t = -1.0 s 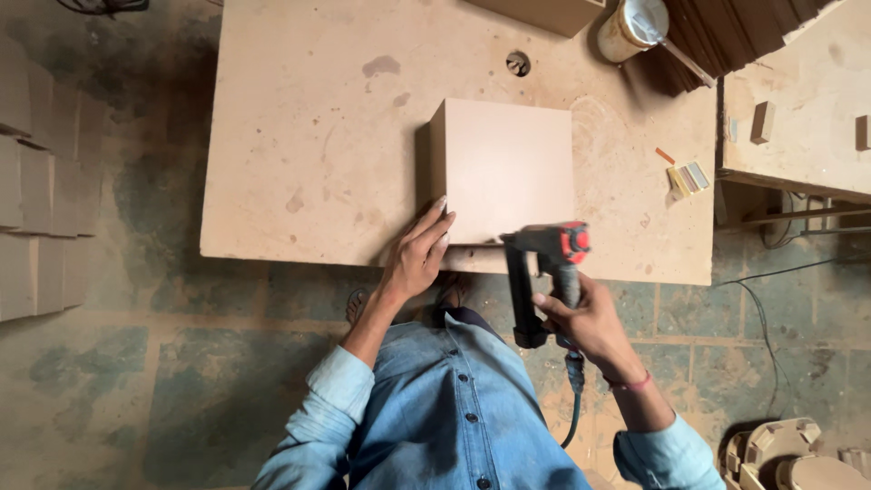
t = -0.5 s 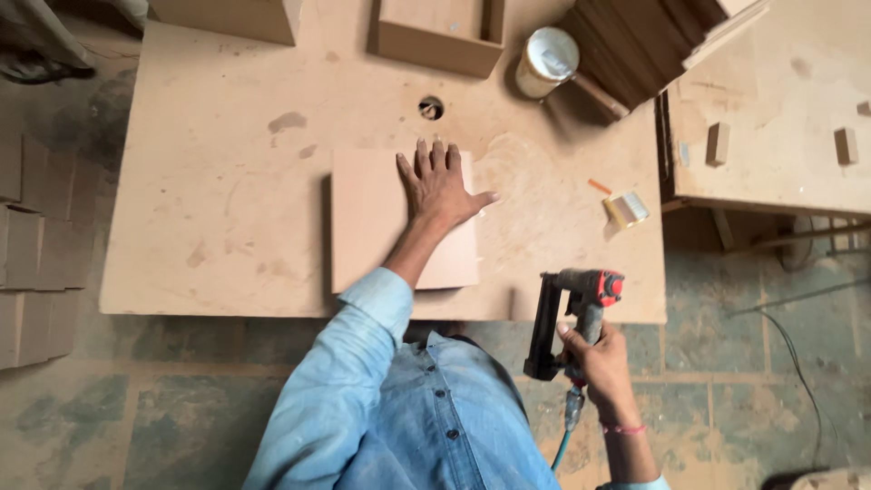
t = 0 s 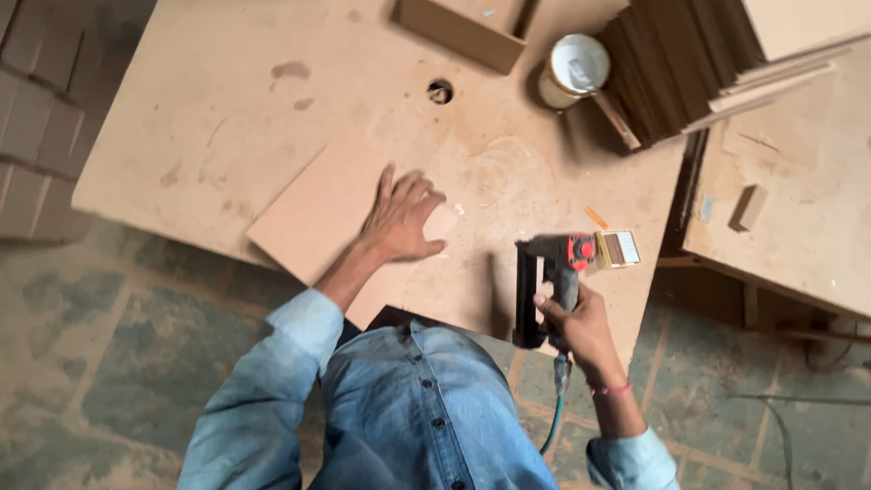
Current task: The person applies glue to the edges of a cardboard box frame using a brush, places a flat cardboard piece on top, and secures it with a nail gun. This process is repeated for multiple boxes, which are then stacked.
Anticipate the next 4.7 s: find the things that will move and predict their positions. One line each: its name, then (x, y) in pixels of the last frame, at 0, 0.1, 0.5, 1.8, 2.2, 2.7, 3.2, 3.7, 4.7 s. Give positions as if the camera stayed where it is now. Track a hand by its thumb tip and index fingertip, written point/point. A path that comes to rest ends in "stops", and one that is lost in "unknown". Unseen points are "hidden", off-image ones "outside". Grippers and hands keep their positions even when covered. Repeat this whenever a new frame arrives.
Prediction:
red and black nail gun: (553, 278) (539, 253) (506, 221) (503, 222) (488, 241) (469, 262) (439, 297) (459, 288) (557, 273)
square cardboard box with flat top: (351, 225) (353, 223) (352, 220) (354, 216) (354, 217) (359, 215) (353, 217) (357, 221) (385, 194)
left hand: (439, 246)/(441, 202) (439, 240)/(436, 197) (442, 232)/(437, 203) (445, 236)/(440, 214) (429, 258)/(416, 210) (406, 284)/(397, 257) (392, 308)/(358, 274) (384, 314)/(356, 281) (439, 152)/(423, 99)
right hand: (537, 298)/(544, 292) (529, 280)/(534, 267) (507, 253)/(513, 238) (511, 254)/(510, 236) (498, 276)/(494, 254) (479, 294)/(486, 280) (453, 333)/(464, 319) (470, 322)/(474, 303) (548, 299)/(555, 288)

